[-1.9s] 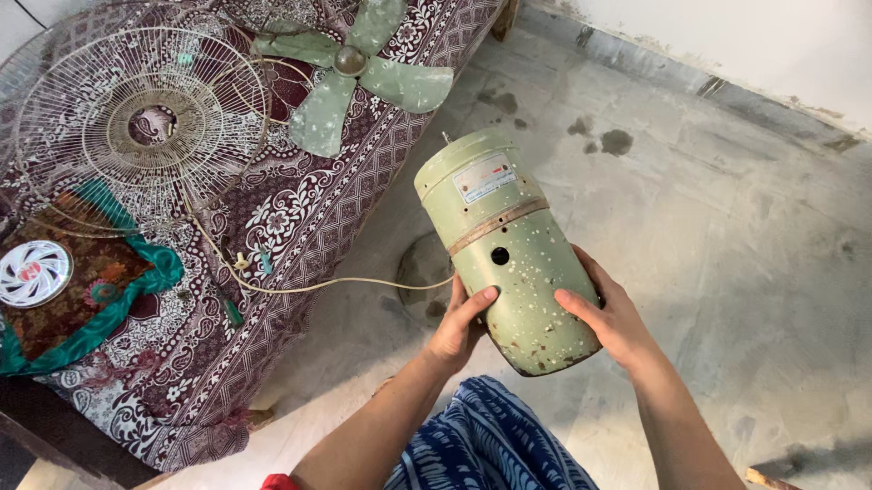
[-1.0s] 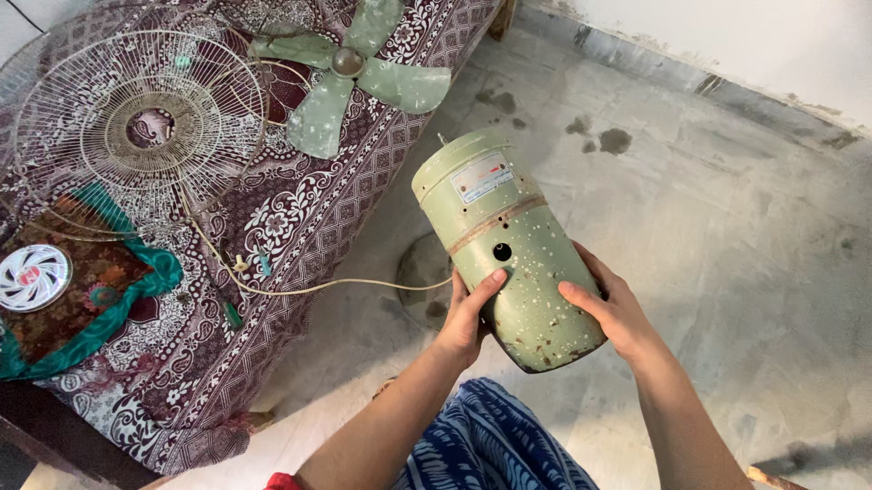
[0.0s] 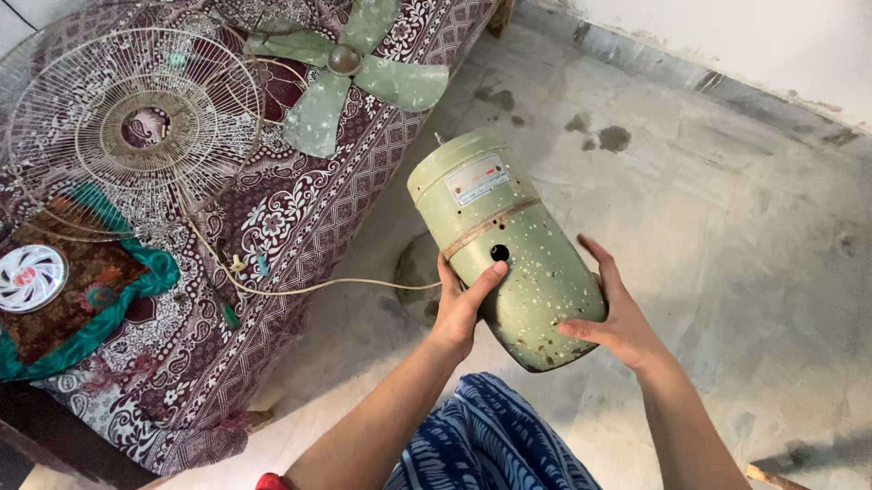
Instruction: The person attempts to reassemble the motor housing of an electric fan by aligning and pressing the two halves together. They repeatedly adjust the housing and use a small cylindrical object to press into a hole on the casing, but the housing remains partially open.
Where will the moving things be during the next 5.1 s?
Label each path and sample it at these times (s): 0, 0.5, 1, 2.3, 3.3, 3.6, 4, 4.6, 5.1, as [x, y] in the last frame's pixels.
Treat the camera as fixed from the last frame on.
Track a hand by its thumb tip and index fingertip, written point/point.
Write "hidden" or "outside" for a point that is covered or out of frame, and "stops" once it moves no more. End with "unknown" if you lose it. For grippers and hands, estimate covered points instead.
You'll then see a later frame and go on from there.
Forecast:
green speckled motor cover: [530, 289] [536, 280] [534, 287] [511, 283] [506, 283] stops
green pedestal fan motor body: [470, 189] [474, 177] [476, 182] [480, 167] [474, 166] [474, 166] [473, 163] [472, 165] [466, 170]
left hand: [499, 267]/[457, 241] [511, 259]/[457, 225] [516, 268]/[458, 233] [483, 239]/[399, 177] [484, 183]/[470, 119] [485, 182]/[469, 117] [484, 182]/[469, 117] [484, 183]/[468, 115] [427, 227]/[460, 131]
right hand: [557, 330]/[580, 237] [566, 354]/[583, 246] [556, 354]/[582, 252] [518, 351]/[571, 266] [512, 342]/[569, 306] [506, 339]/[566, 299] [515, 334]/[571, 295] [488, 348]/[587, 306] [492, 346]/[567, 306]

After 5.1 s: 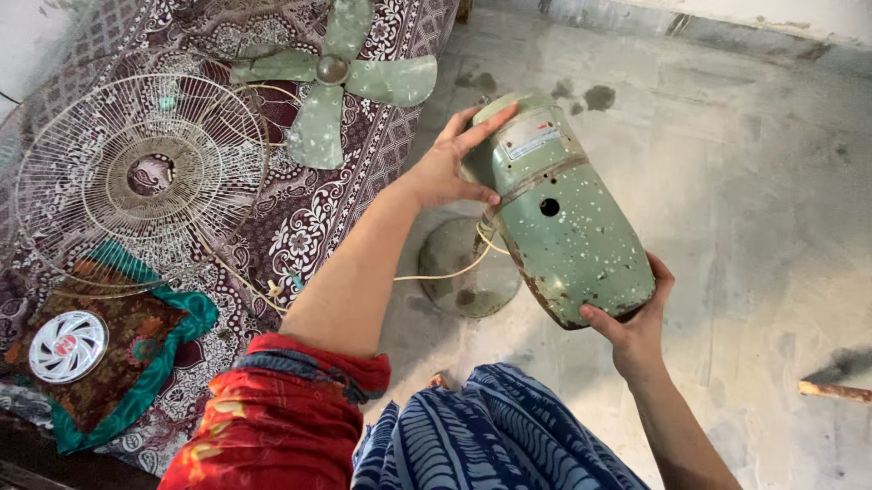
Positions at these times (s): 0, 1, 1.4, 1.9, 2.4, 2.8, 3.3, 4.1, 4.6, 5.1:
green pedestal fan motor body: [523, 146] [522, 149] [516, 155] [514, 163] [508, 157] stops
left hand: [490, 211]/[513, 108] [552, 132]/[554, 103] [548, 144]/[554, 124] stops

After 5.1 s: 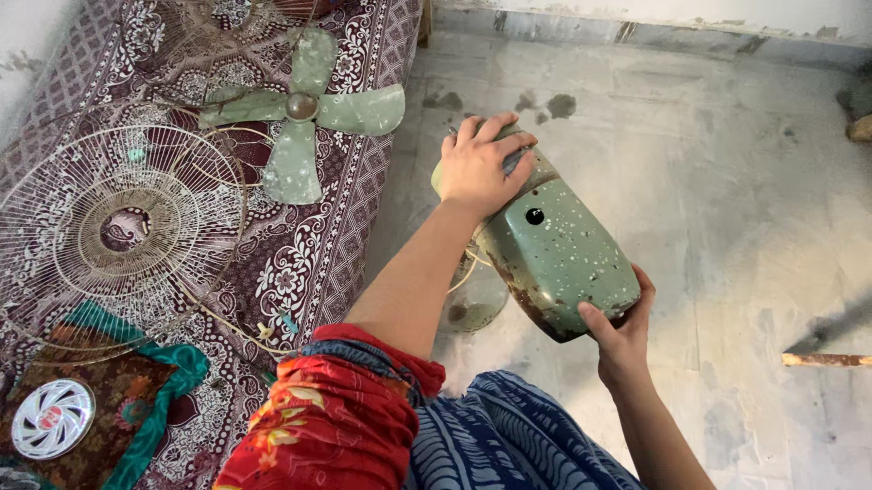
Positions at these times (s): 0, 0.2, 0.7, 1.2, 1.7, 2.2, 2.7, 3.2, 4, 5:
left hand: [528, 161]/[532, 144] [527, 160]/[532, 144] [526, 164]/[531, 146] [525, 166]/[530, 148] [527, 162]/[532, 149] [529, 161]/[533, 150] [531, 165]/[535, 151] [536, 160]/[540, 150] [532, 161]/[539, 157] [530, 167]/[538, 161]
right hand: [584, 306]/[628, 264] [580, 311]/[626, 266] [581, 309]/[635, 256] [580, 307]/[631, 253] [577, 312]/[631, 258] stops

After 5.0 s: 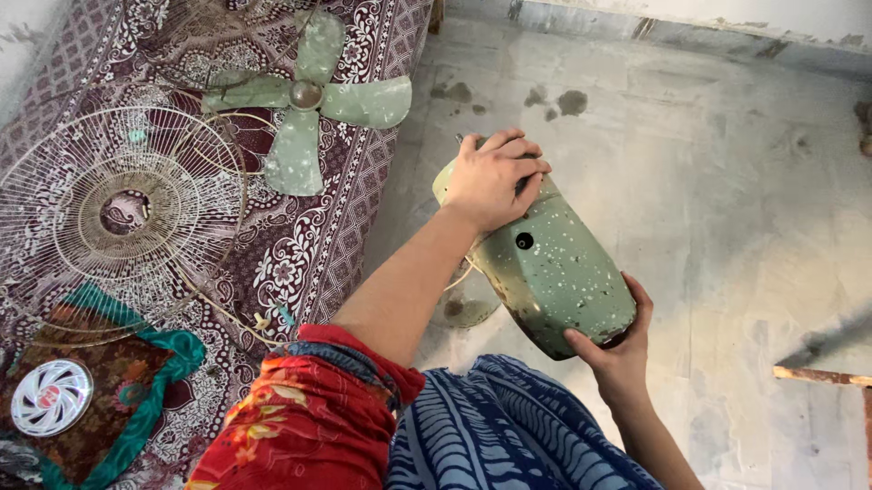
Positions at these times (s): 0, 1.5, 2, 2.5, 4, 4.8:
left hand: [535, 179]/[543, 174] [537, 180]/[544, 173] [537, 180]/[544, 173] [537, 181]/[545, 174] [541, 159]/[516, 123] [520, 159]/[510, 122]
right hand: [567, 334]/[623, 279] [565, 338]/[628, 286] [568, 333]/[629, 280] [568, 335]/[622, 276] [631, 294]/[642, 277] [643, 297]/[641, 272]

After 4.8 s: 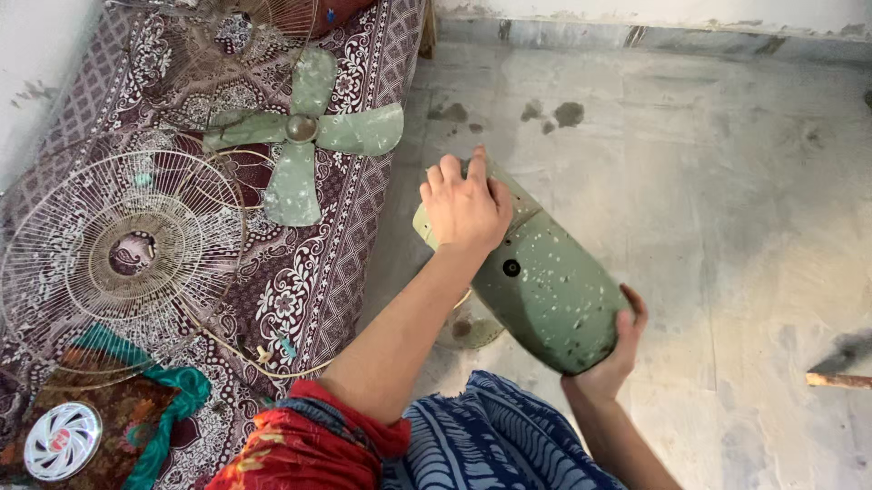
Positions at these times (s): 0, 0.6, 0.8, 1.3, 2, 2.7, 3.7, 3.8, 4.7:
green speckled motor cover: [552, 295] [551, 288] [552, 290] [562, 279] [563, 260] [562, 267] [595, 261] [590, 256] [507, 330]
green pedestal fan motor body: [473, 216] [465, 220] [465, 221] [461, 230] [463, 225] [468, 232] [460, 220] [464, 216] [492, 223]
left hand: [491, 182]/[479, 148] [500, 177]/[495, 154] [501, 186]/[503, 179] [498, 192]/[489, 190] [496, 184]/[490, 184] [502, 189]/[493, 189] [492, 180]/[459, 160] [495, 183]/[469, 162] [495, 202]/[485, 179]
right hand: [626, 314]/[625, 288] [611, 325]/[643, 277] [559, 342]/[651, 296] [588, 325]/[647, 268] [522, 337]/[544, 231] [512, 320]/[540, 210] [626, 323]/[596, 251] [615, 319]/[599, 250] [528, 366]/[524, 352]

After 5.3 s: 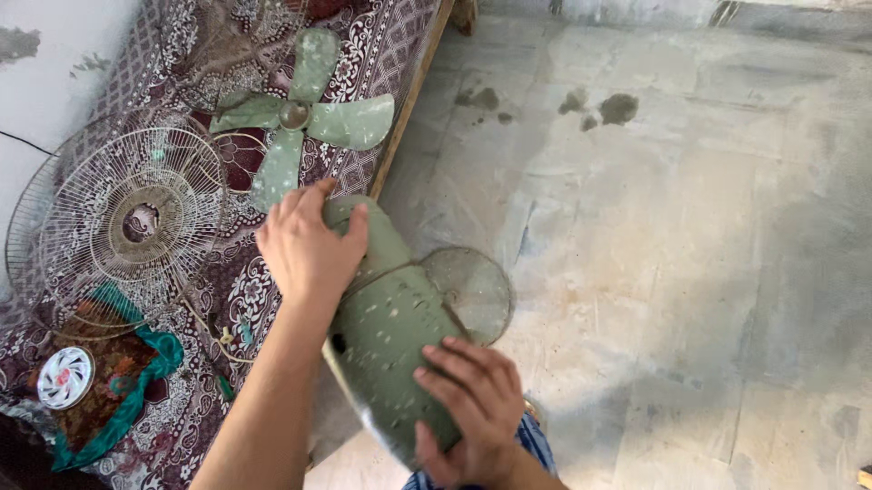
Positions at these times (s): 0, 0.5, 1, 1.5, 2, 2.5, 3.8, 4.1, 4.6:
green speckled motor cover: [402, 361] [444, 328] [426, 342] [416, 345] [407, 340] [422, 328] [483, 349] [483, 349] hidden
green pedestal fan motor body: [349, 252] [361, 229] [360, 230] [359, 231] [372, 224] [378, 217] [367, 269] [367, 269] hidden
small cream plastic knob: [225, 336] [225, 336] [225, 336] [225, 336] [225, 336] [225, 336] [225, 336] [249, 332] [285, 326]
left hand: [362, 211]/[333, 185] [382, 190]/[351, 173] [385, 193]/[358, 173] [387, 192]/[360, 174] [385, 185]/[372, 160] [387, 181]/[367, 165] [215, 346]/[157, 311] [191, 370]/[151, 347] [277, 354]/[265, 333]
right hand: [426, 421]/[426, 371] outside/[549, 458] outside/[435, 386] [369, 435]/[404, 378] [341, 439]/[377, 365] [355, 431]/[398, 344] [206, 388]/[144, 330] [208, 368]/[184, 340] [291, 338]/[285, 323]

